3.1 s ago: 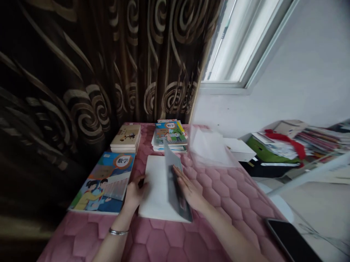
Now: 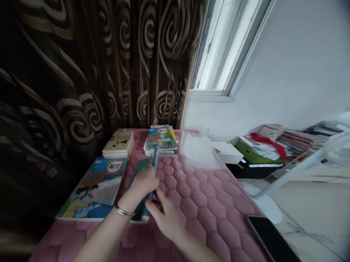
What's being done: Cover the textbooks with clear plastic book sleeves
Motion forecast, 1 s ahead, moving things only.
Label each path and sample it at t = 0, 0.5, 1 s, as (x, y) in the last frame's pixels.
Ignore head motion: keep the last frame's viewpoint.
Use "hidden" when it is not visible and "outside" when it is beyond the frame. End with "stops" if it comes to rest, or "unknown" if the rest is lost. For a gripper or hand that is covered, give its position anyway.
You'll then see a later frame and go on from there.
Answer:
teal green book with clear sleeve: (144, 185) (142, 180) (163, 182)

